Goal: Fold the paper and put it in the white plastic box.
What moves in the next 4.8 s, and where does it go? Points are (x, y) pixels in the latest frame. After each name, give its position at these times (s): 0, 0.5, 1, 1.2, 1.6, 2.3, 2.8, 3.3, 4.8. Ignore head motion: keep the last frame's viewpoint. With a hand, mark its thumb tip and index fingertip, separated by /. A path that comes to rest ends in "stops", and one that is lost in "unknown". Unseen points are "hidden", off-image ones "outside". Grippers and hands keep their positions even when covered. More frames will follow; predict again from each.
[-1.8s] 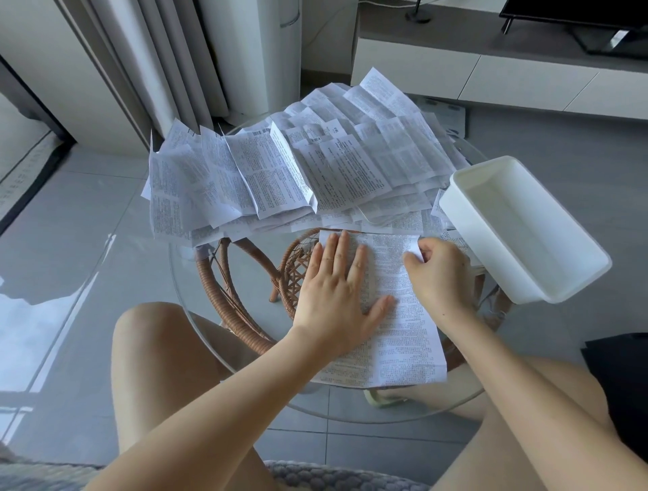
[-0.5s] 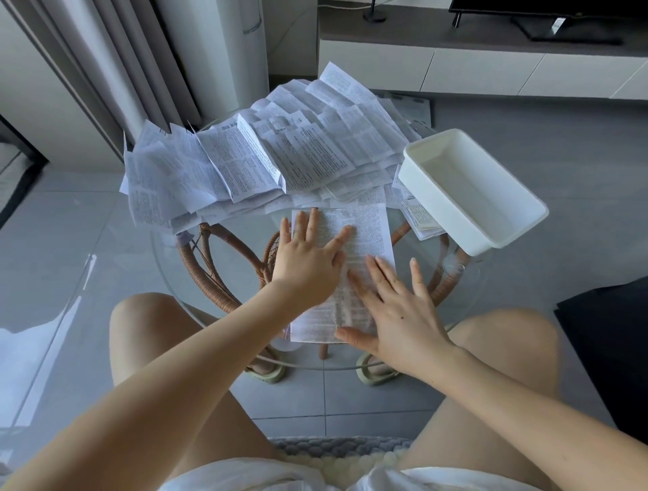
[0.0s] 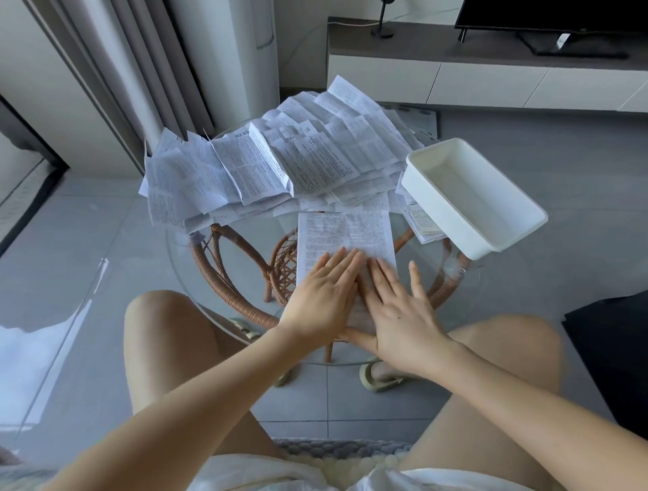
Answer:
large printed paper sheet: (346, 265) (349, 276) (350, 277) (350, 275) (348, 272) (350, 300) (355, 288) (360, 290) (361, 290)
left hand: (358, 281)/(357, 254) (352, 335)/(363, 274) (331, 334)/(351, 283) (322, 335)/(346, 290) (332, 304)/(346, 293) (307, 321)/(299, 326) (287, 290)/(282, 305) (357, 291)/(355, 257) (379, 308)/(359, 253)
right hand: (335, 320)/(366, 283) (385, 330)/(384, 268) (403, 335)/(394, 273) (387, 323)/(382, 268) (410, 321)/(400, 330) (376, 267)/(379, 276) (382, 257)/(384, 263) (381, 256)/(383, 262) (388, 304)/(392, 274)

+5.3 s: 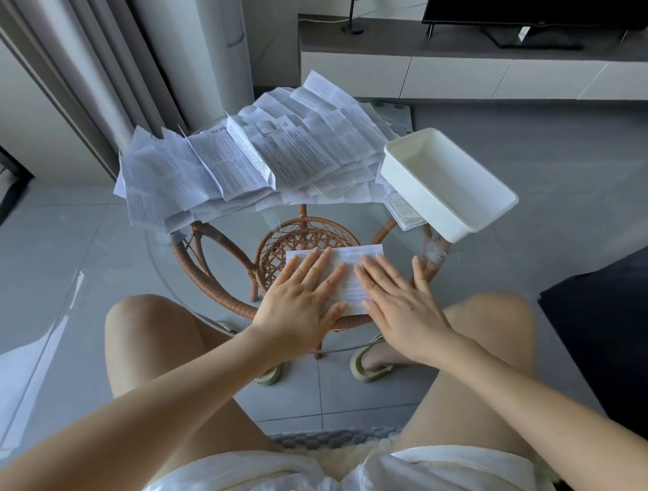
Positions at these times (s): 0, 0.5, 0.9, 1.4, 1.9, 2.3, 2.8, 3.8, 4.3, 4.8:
large printed paper sheet: (342, 278) (324, 279) (338, 282) (337, 285) (334, 315) (330, 308) (327, 306) (334, 305) (327, 308) (333, 308)
left hand: (348, 300)/(346, 252) (331, 309)/(339, 263) (314, 309)/(336, 271) (310, 313)/(329, 277) (313, 346)/(334, 335) (300, 328)/(292, 340) (302, 319)/(283, 306) (298, 322)/(319, 292) (306, 321)/(322, 290) (301, 327)/(328, 300)
right hand: (366, 291)/(363, 270) (329, 277)/(329, 256) (368, 280)/(371, 254) (363, 326)/(371, 274) (392, 336)/(368, 322) (355, 319)/(368, 333) (355, 302)/(375, 321) (360, 300)/(369, 309) (329, 315)/(339, 284) (366, 307)/(358, 278)

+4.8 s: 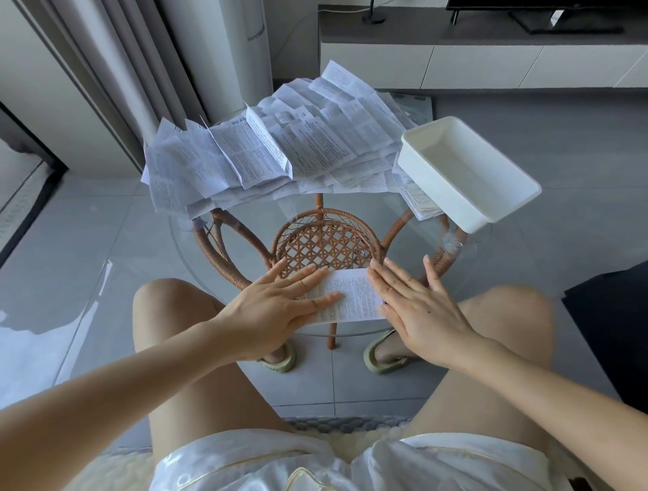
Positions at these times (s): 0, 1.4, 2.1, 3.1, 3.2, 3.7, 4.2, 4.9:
large printed paper sheet: (347, 295) (365, 194) (375, 194) stops
small printed paper leaflet: (306, 145) (306, 145) (301, 142) (291, 62) (285, 26) (303, 273) (322, 286) (314, 276)
left hand: (316, 310)/(343, 287) (331, 177)/(335, 203) (284, 163)/(282, 145) (223, 133)/(228, 150) (225, 127)/(225, 133) (249, 282)/(298, 264) (293, 308)/(305, 275) (325, 314)/(330, 289)
right hand: (380, 294)/(373, 266) (378, 206)/(378, 220) (388, 201)/(411, 197) (317, 52)/(319, 73) (322, 31)/(321, 47) (353, 253)/(348, 261) (355, 267)/(372, 281) (357, 258)/(358, 261)

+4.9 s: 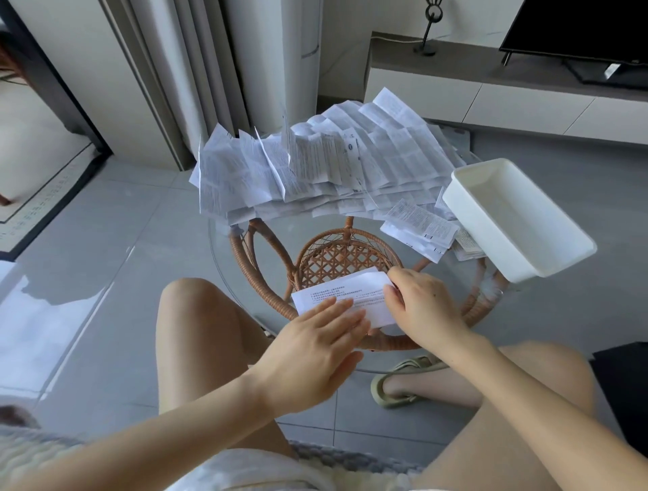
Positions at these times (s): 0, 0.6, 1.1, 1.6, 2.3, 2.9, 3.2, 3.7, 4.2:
small printed paper leaflet: (346, 302) (345, 304) (347, 305) (356, 296) (356, 284) (353, 282) stops
left hand: (356, 346)/(362, 319) (355, 354)/(362, 318) (338, 336)/(350, 315) (345, 323)/(358, 307) (345, 293)/(348, 295) (341, 296)/(343, 283) (339, 296)/(342, 280) stops
right hand: (392, 289)/(396, 295) (379, 285)/(391, 289) (379, 289)/(396, 295) (395, 295)/(406, 301) (378, 265)/(402, 280) (382, 267)/(398, 275) (379, 264)/(397, 273) (381, 261)/(399, 274) (378, 255)/(396, 269)

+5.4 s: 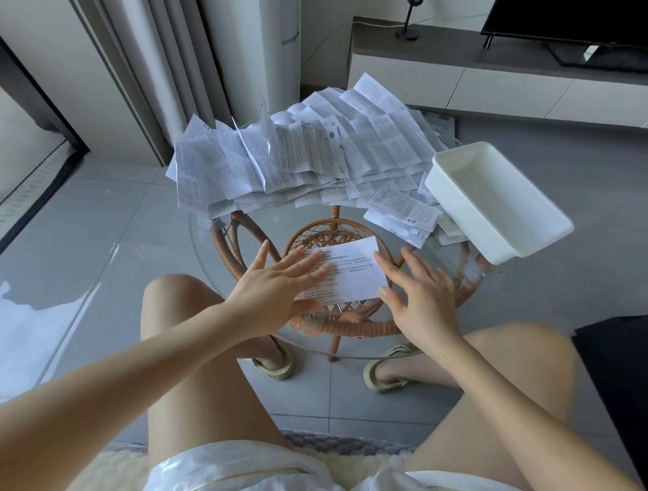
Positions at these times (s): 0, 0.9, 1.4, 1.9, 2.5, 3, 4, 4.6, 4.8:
small printed paper leaflet: (342, 271) (341, 304) (341, 314) (339, 309) (343, 308) (343, 307) (342, 307) (346, 311) (341, 308)
left hand: (319, 300)/(332, 259) (316, 378)/(325, 326) (316, 321)/(308, 329) (313, 304)/(299, 321) (322, 308)/(323, 306) (322, 304)/(324, 306) (323, 319)/(319, 318) (311, 320)/(324, 306) (307, 319)/(324, 304)
right hand: (382, 288)/(376, 257) (348, 401)/(354, 342) (361, 309)/(390, 336) (359, 310)/(382, 319) (362, 306)/(383, 317) (364, 307)/(384, 315) (344, 318)/(364, 277) (383, 321)/(370, 287) (337, 358)/(339, 313)

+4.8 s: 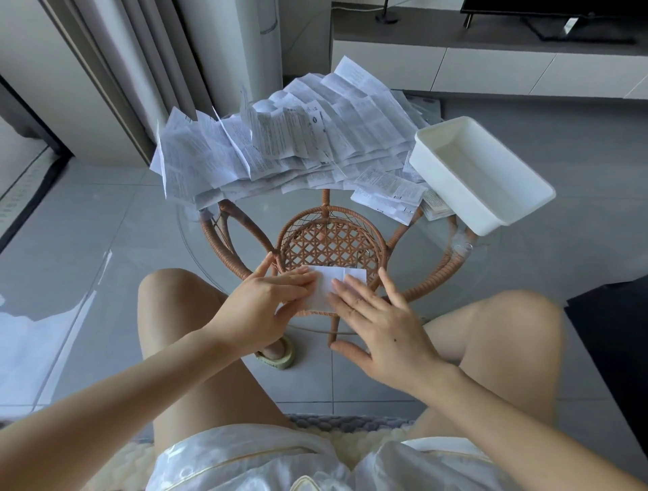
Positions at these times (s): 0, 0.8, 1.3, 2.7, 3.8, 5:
small printed paper leaflet: (333, 288) (388, 223) (390, 107) hidden hidden hidden
creased printed leaflet with logo: (290, 134) (290, 134) (290, 134) (295, 129) (267, 106) (326, 254)
left hand: (301, 301)/(316, 285) (360, 207)/(349, 220) (377, 114)/(381, 103) (277, 164)/(275, 145) (235, 78)/(240, 91) (301, 268)/(309, 259)
right hand: (332, 335)/(332, 292) (450, 224)/(447, 211) (479, 178)/(481, 187) (346, 149)/(346, 153) (295, 149)/(294, 162) (353, 257)/(369, 251)

